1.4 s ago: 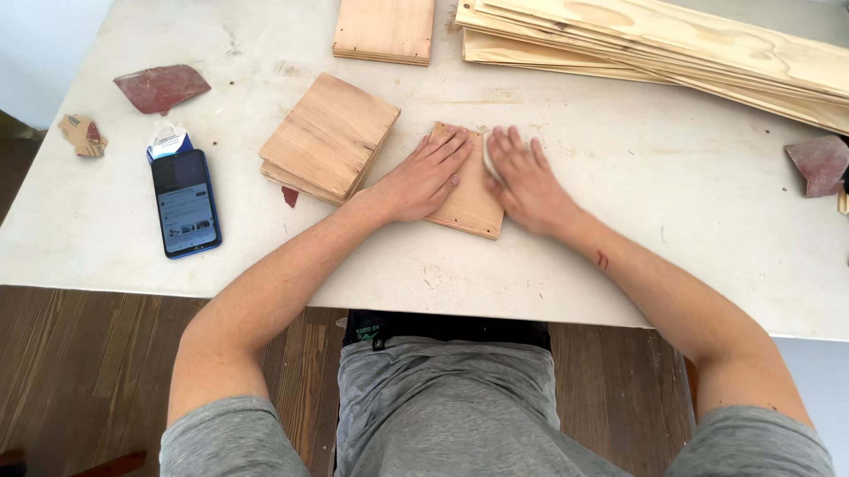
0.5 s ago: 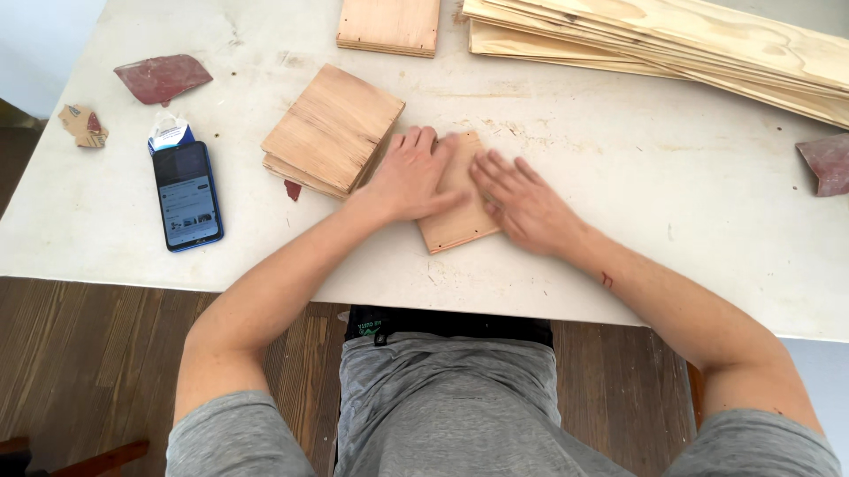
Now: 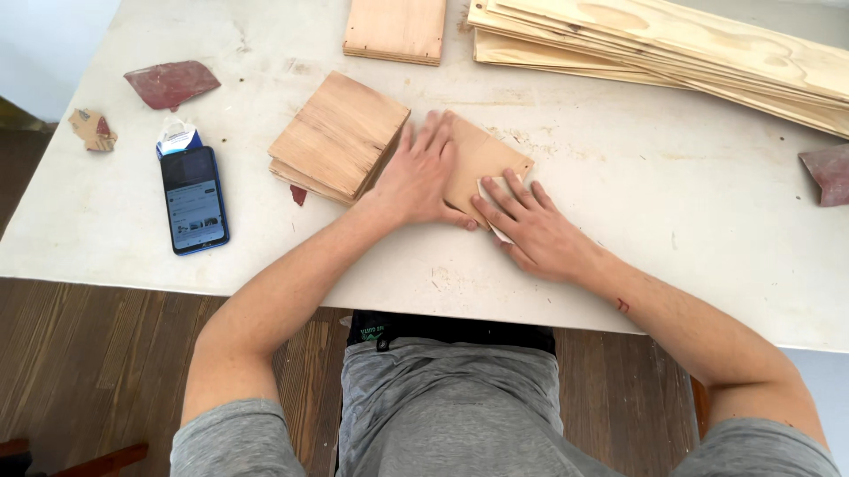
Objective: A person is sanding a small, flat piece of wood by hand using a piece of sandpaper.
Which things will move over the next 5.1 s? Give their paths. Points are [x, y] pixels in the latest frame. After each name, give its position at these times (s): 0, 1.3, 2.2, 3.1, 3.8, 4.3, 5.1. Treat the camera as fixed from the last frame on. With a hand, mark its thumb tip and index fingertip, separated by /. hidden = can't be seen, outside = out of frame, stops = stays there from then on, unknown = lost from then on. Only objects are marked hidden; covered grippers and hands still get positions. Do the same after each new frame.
small flat plywood piece with corner holes: [475, 170] [470, 210] [465, 193] [464, 191] [461, 186] [457, 201] [449, 192]
white piece of sandpaper: [501, 209] [497, 186] [529, 171] [485, 209] [488, 194] [515, 183] [493, 185]
left hand: [475, 231]/[452, 139] [488, 189]/[482, 166] [487, 197]/[473, 141] [459, 138]/[452, 149] [453, 136]/[448, 142] [464, 147]/[459, 149] [448, 143]/[444, 146]
right hand: [495, 236]/[474, 194] [500, 211]/[478, 173] [536, 184]/[518, 140] [496, 230]/[464, 196] [499, 222]/[468, 188] [504, 205]/[489, 171] [477, 213]/[465, 165]

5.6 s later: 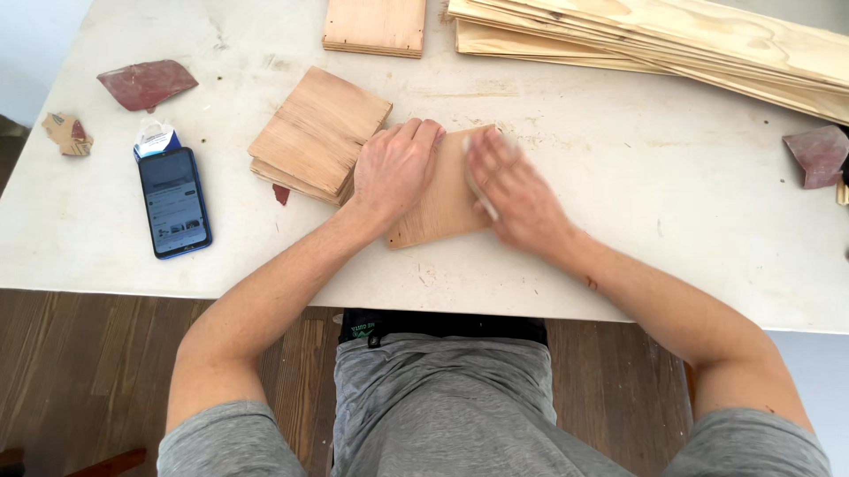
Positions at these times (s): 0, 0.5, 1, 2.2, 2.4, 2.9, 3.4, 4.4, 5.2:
small flat plywood piece with corner holes: [439, 188] [438, 185] [441, 209] [429, 183] stops
white piece of sandpaper: [490, 176] [497, 184] [501, 172] [486, 209] [484, 194] [491, 181] [496, 173] [491, 194] [506, 173]
left hand: [437, 134]/[431, 138] [449, 134]/[423, 144] [463, 152]/[441, 164] [458, 134]/[436, 138] [456, 130]/[436, 131] [460, 136]/[449, 135] [464, 144]/[454, 137] [446, 142]/[453, 137] [442, 141]/[452, 132]
right hand: [473, 204]/[461, 158] [480, 217]/[472, 163] [493, 221]/[477, 169] [491, 231]/[463, 211] [489, 218]/[465, 193] [486, 208]/[462, 171] [488, 199]/[476, 155] [482, 208]/[457, 175] [489, 199]/[475, 164]

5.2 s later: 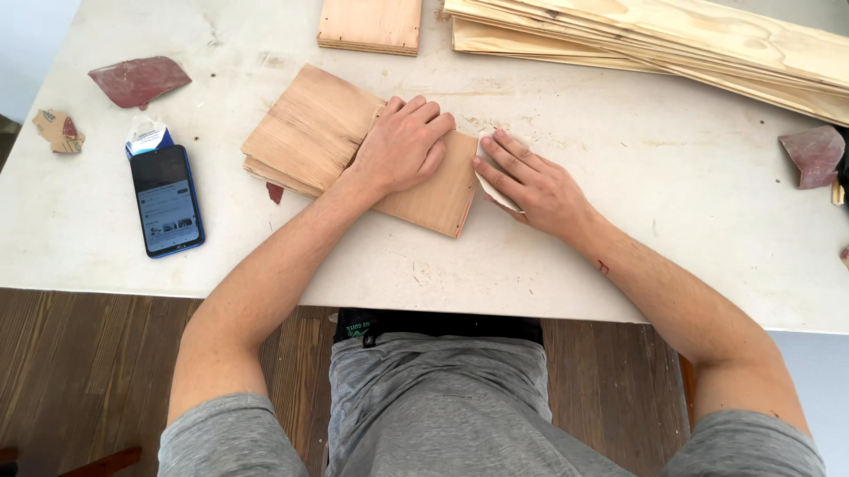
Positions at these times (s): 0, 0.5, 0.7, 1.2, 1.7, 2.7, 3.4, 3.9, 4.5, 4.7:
white piece of sandpaper: [501, 171] [492, 177] [485, 190] [495, 152] [471, 194] [469, 198] [472, 206] [484, 183] [473, 225] [495, 184]
left hand: [438, 138]/[447, 129] [439, 141]/[450, 132] [438, 140]/[448, 130] [434, 136]/[436, 128] [438, 130]/[434, 129] stops
right hand: [485, 197]/[470, 161] [484, 193]/[464, 161] [483, 201]/[454, 175] [480, 194]/[457, 158] [469, 208]/[441, 182] [481, 199]/[443, 189] [480, 206]/[445, 193] [484, 209]/[451, 193] [482, 228]/[448, 219] [490, 225]/[456, 202]

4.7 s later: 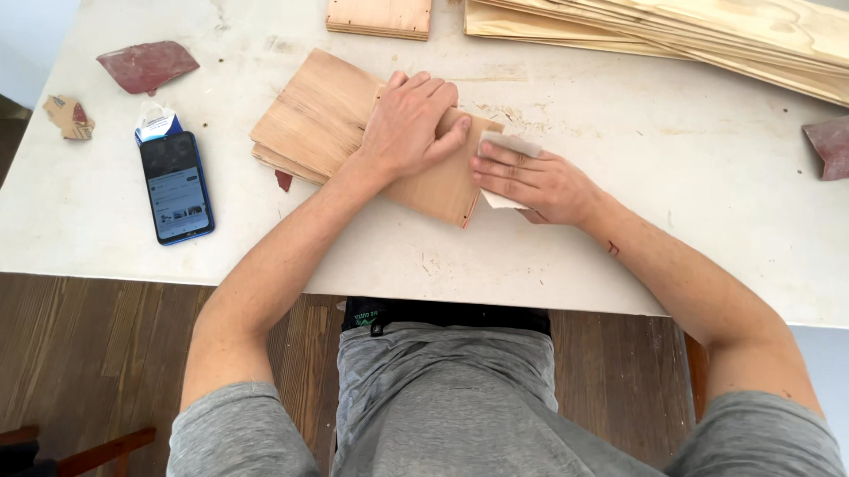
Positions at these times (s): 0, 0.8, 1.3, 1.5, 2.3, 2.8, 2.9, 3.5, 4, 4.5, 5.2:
small flat plywood piece with corner holes: [436, 160] [430, 169] [465, 178] stops
white piece of sandpaper: [507, 171] [498, 179] [504, 186] [506, 151] [491, 151] [474, 204] [465, 230] [497, 134] [463, 233] [485, 170] [494, 166]
left hand: [464, 121]/[441, 118] [472, 138]/[449, 132] [491, 118]/[486, 154] [489, 120]/[508, 139] [495, 121]/[501, 131] [496, 114]/[505, 142] [492, 110]/[501, 146] [483, 109]/[496, 141] [486, 96]/[484, 145] [488, 108]/[501, 125] [481, 110]/[494, 135]
right hand: [501, 213]/[467, 190] [502, 224]/[463, 190] [498, 248]/[456, 199] [483, 196]/[462, 150] [465, 184]/[443, 147] [463, 222]/[435, 202] [453, 247]/[428, 232] [480, 159]/[457, 137] [451, 248]/[428, 247] [476, 191]/[452, 168] [489, 180]/[458, 149]

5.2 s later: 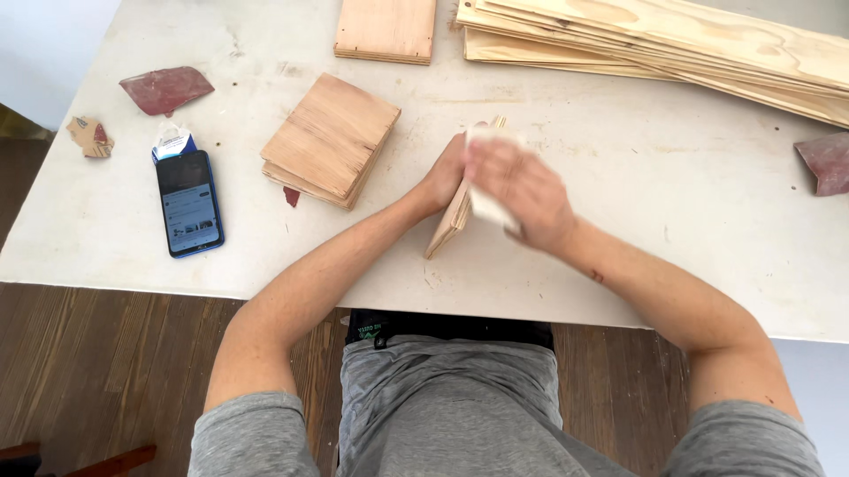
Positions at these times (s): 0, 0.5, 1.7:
white piece of sandpaper: [495, 179] [480, 205] [507, 137]
left hand: [483, 127]/[496, 151] [484, 121]/[497, 159] [491, 112]/[527, 111]
right hand: [490, 192]/[460, 163] [474, 211]/[449, 192] [493, 167]/[482, 125]

